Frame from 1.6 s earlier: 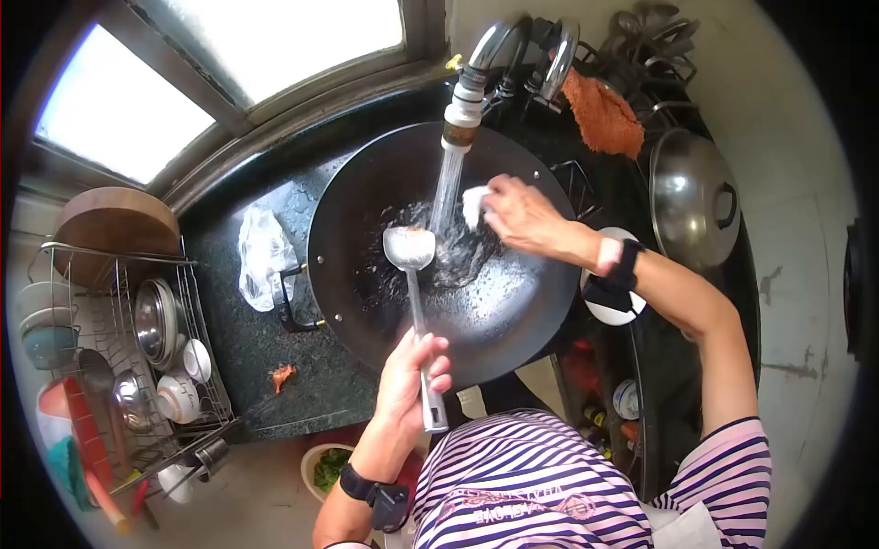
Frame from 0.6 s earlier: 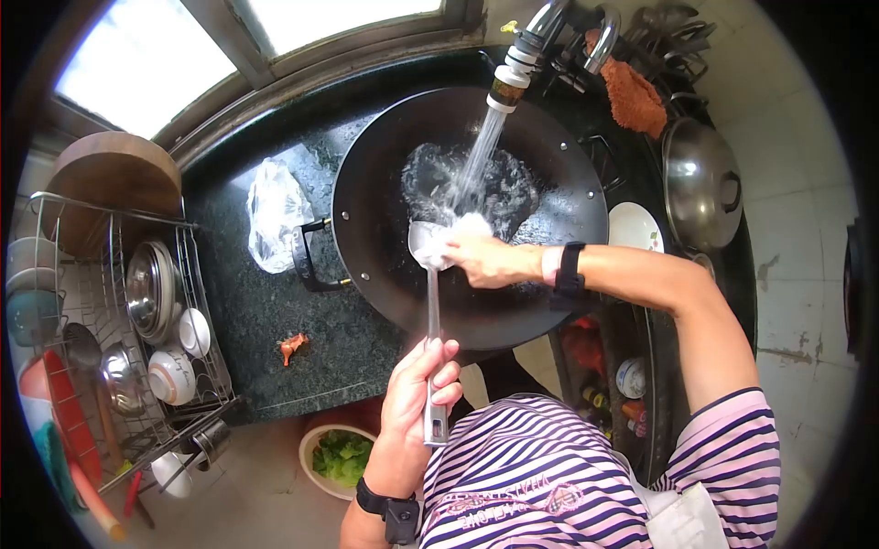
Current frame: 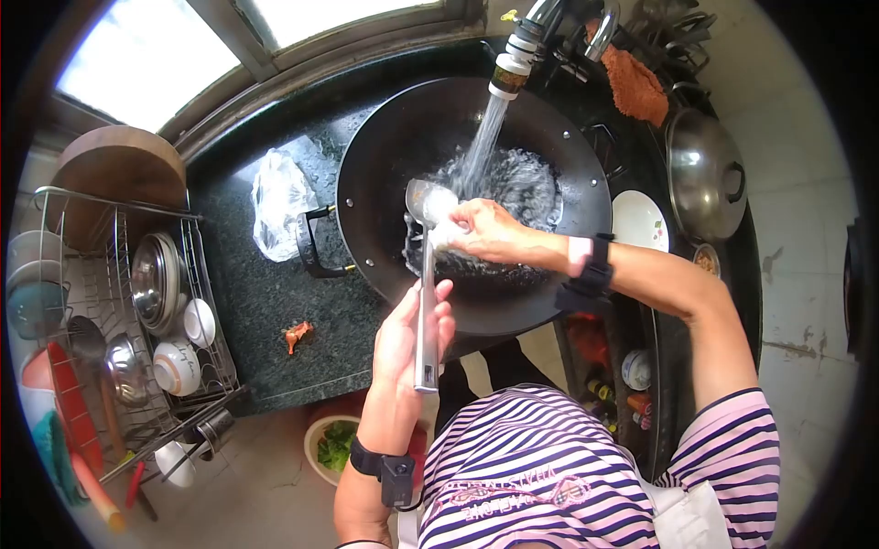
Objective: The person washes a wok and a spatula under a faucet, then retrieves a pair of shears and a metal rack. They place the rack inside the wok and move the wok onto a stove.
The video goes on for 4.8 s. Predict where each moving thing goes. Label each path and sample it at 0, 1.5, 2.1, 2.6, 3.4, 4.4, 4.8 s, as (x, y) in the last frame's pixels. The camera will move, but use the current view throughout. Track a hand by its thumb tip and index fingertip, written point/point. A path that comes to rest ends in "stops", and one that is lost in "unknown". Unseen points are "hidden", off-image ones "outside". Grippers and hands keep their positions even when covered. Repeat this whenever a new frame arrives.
metal spatula: (427, 274) (427, 285) (429, 294) (417, 289) (411, 281) (397, 287) (426, 250)
small white cloth: (444, 220) (466, 193) (407, 210) (438, 195) (417, 195) (466, 215) (425, 173)
left hand: (413, 287)/(433, 278) (416, 329)/(426, 304) (422, 317)/(432, 304) (407, 322)/(426, 312) (412, 369)/(396, 334) (401, 367)/(383, 331) (430, 317)/(404, 269)
right hand: (446, 240)/(453, 234) (470, 200)/(465, 195) (431, 231)/(407, 220) (448, 218)/(440, 198) (443, 204)/(421, 192) (478, 226)/(471, 218) (444, 206)/(432, 195)

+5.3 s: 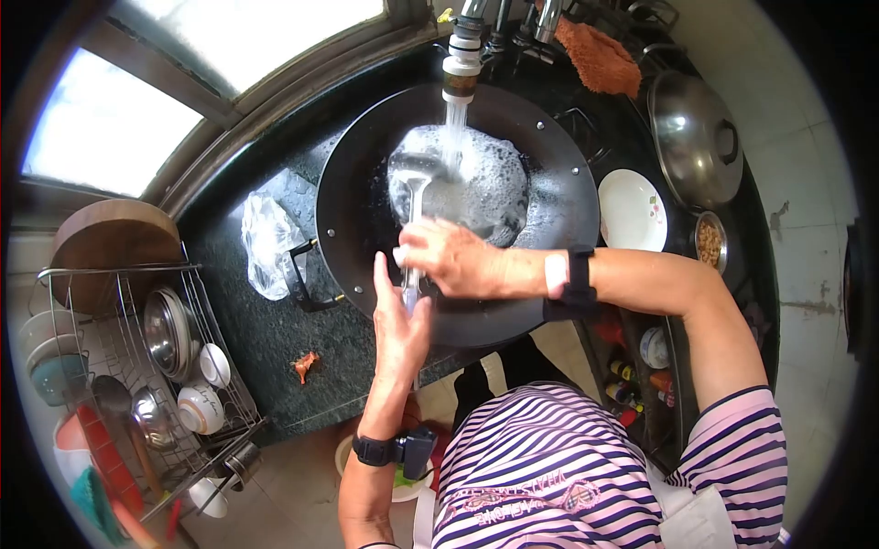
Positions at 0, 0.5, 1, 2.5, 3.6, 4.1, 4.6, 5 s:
metal spatula: (415, 226) (400, 298) (400, 305) (293, 210) (289, 219) (287, 223) stops
small white cloth: (405, 255) (477, 149) (408, 213) (472, 126) (402, 111) (361, 248) (449, 233) (472, 147)
left hand: (422, 302)/(377, 255) (392, 328)/(408, 307) (391, 333)/(411, 318) (307, 298)/(298, 289) (311, 303)/(300, 298) (314, 306)/(303, 303) stops
right hand: (426, 271)/(409, 261) (470, 176)/(463, 168) (425, 223)/(411, 214) (446, 177)/(450, 128) (358, 149)/(395, 112) (361, 293)/(354, 260) (452, 248)/(465, 243) (480, 183)/(461, 164)

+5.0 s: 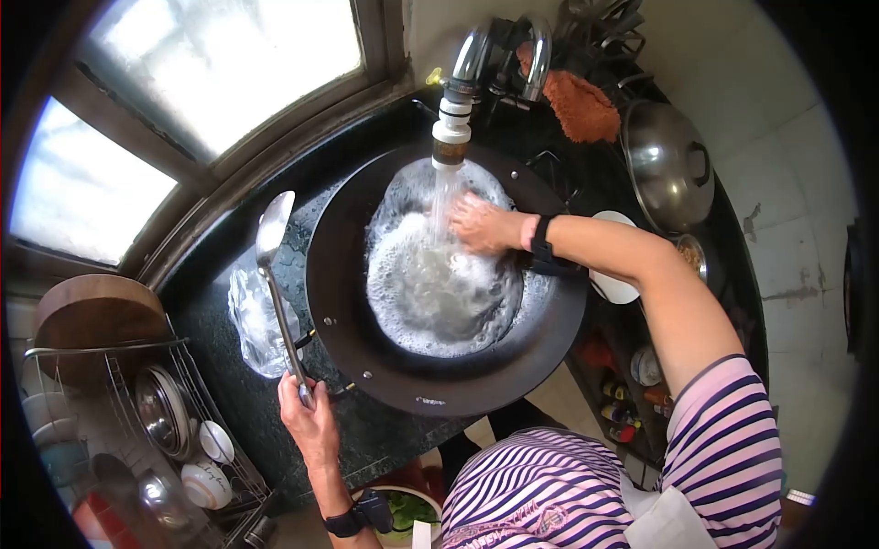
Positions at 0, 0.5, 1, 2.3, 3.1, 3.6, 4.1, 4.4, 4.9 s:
large black wok: (446, 280) (446, 280) (446, 280) (446, 283) (430, 385) (428, 348) (438, 294) stops
metal spatula: (279, 309) (288, 322) (270, 321) (246, 347) (114, 430) (132, 396) (245, 362) (245, 367) (251, 367)
small white cloth: (457, 206) (498, 260) (520, 249) (563, 191) (534, 268) (551, 245) (559, 193) (571, 160) hidden
left hand: (321, 389)/(309, 388) (313, 402)/(297, 393) (313, 386)/(308, 385) (307, 378)/(293, 379) (151, 458)/(143, 419) (189, 444)/(173, 411) (311, 403)/(296, 399) (304, 397)/(290, 392) (306, 398)/(292, 392)
right hand: (468, 243)/(447, 224) (512, 286)/(507, 279) (513, 248)/(519, 244) (556, 174)/(554, 168) (534, 264)/(537, 267) (536, 221)/(542, 225) (548, 186)/(543, 168) (562, 139)/(557, 128) (545, 112)/(542, 96)

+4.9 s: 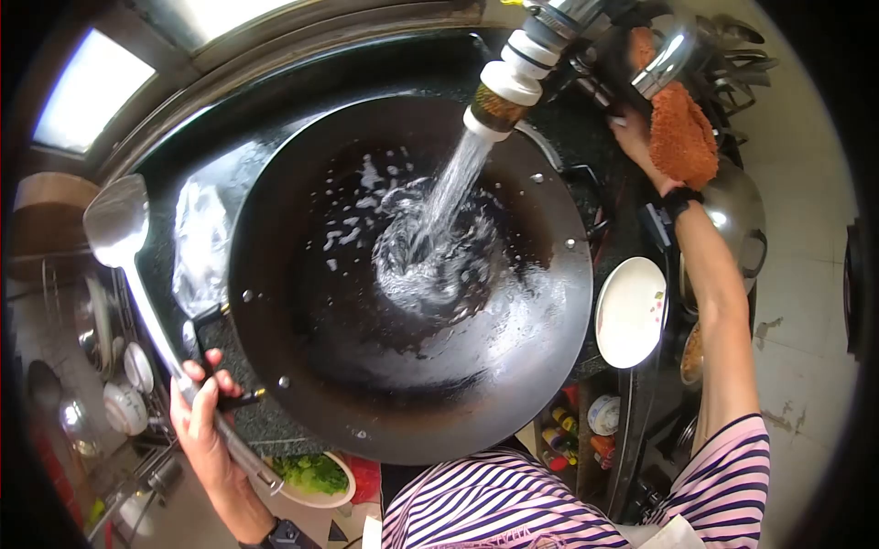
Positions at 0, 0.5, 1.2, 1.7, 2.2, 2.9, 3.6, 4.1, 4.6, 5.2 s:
large black wok: (411, 279) (409, 281) (407, 289) (400, 290) (405, 284) (407, 280) (415, 277) (419, 276) (421, 274) (428, 268)
metal spatula: (155, 329) (164, 335) (162, 343) (171, 339) (170, 327) (169, 322) (165, 327) (170, 326) (174, 309) (180, 321)
steel wool scrubber: hidden hidden (500, 280) (384, 302) (360, 347) (313, 231) (450, 352) (376, 325) (412, 160) (456, 391)
left hand: (211, 383)/(198, 369) (212, 379)/(201, 366) (214, 395)/(205, 381) (224, 395)/(215, 380) (227, 392)/(217, 382) (227, 390)/(217, 381) (224, 387)/(214, 376) (226, 384)/(215, 374) (230, 375)/(220, 364) (229, 374)/(222, 360)
right hand: (619, 117)/(622, 99) (626, 128)/(632, 103) (514, 284)/(515, 252) (400, 344)/(399, 319) (384, 356)/(357, 340) (331, 231)/(313, 209) (468, 364)/(444, 354) (401, 349)/(378, 334) (398, 169)/(411, 167) (487, 411)/(453, 406)

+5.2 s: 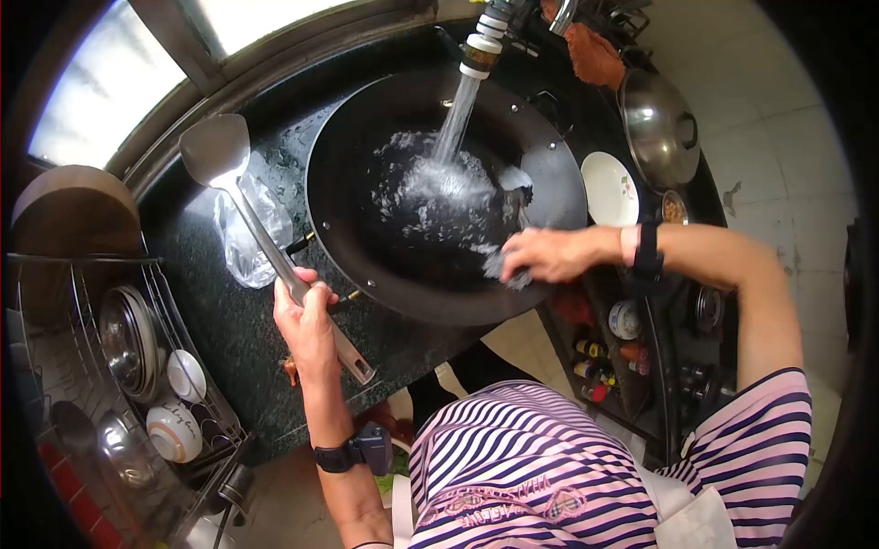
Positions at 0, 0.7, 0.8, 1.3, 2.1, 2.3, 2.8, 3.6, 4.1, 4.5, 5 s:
metal spatula: (268, 244) (273, 248) (274, 255) (384, 260) (415, 252) (415, 246) (426, 248) (423, 224) (442, 246) (392, 249) (410, 248)
steel wool scrubber: (505, 266) (499, 301) (520, 256) (438, 183) (441, 167) (437, 179) (408, 200) (413, 229) (415, 147) (439, 174) (413, 161)
left hand: (320, 284)/(313, 273) (321, 280)/(314, 271) (312, 294)/(308, 282) (405, 293)/(401, 268) (405, 257)/(423, 264) (404, 248)/(437, 249) (424, 242)/(431, 235) (442, 271)/(396, 214) (430, 348)/(420, 277) (386, 355)/(377, 284) (399, 342)/(392, 273)
right hand: (534, 275)/(508, 280) (531, 304)/(516, 305) (545, 257)/(532, 261) (465, 196)/(430, 183) (453, 172)/(437, 159) (456, 186)/(437, 166) (415, 203)/(404, 190) (443, 246)/(430, 232) (425, 144)/(416, 137) (444, 171)/(436, 167) (424, 146)/(415, 140)

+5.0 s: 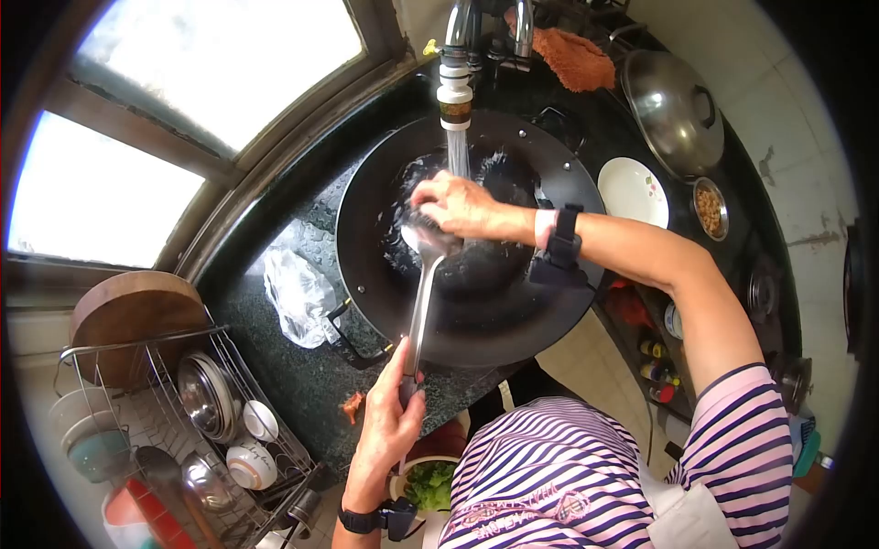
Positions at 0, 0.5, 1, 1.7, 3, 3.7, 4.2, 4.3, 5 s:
large black wok: (470, 239) (470, 239) (470, 239) (473, 239) (374, 332) (424, 278) (458, 244) stops
metal spatula: (419, 316) (409, 315) (388, 332) (305, 314) (145, 414) (230, 368) (288, 339) (288, 342) (297, 342)
steel wool scrubber: (423, 220) (446, 233) (436, 216) (574, 104) (583, 100) (583, 100) (583, 100) (572, 100) (517, 151)
left hand: (418, 395)/(405, 340) (392, 333)/(419, 318) (409, 376)/(400, 347) (349, 349)/(344, 351) (178, 400)/(164, 387) (289, 392)/(267, 386) (337, 353)/(323, 353) (338, 351)/(323, 352) (341, 351)/(330, 353)
right hand: (425, 209)/(417, 203) (447, 237)/(441, 212) (453, 226)/(432, 214) (585, 113)/(570, 97) (491, 216)/(492, 222) (524, 148)/(530, 156) (559, 125)/(555, 121) (568, 102)/(570, 86) (536, 155)/(514, 141)

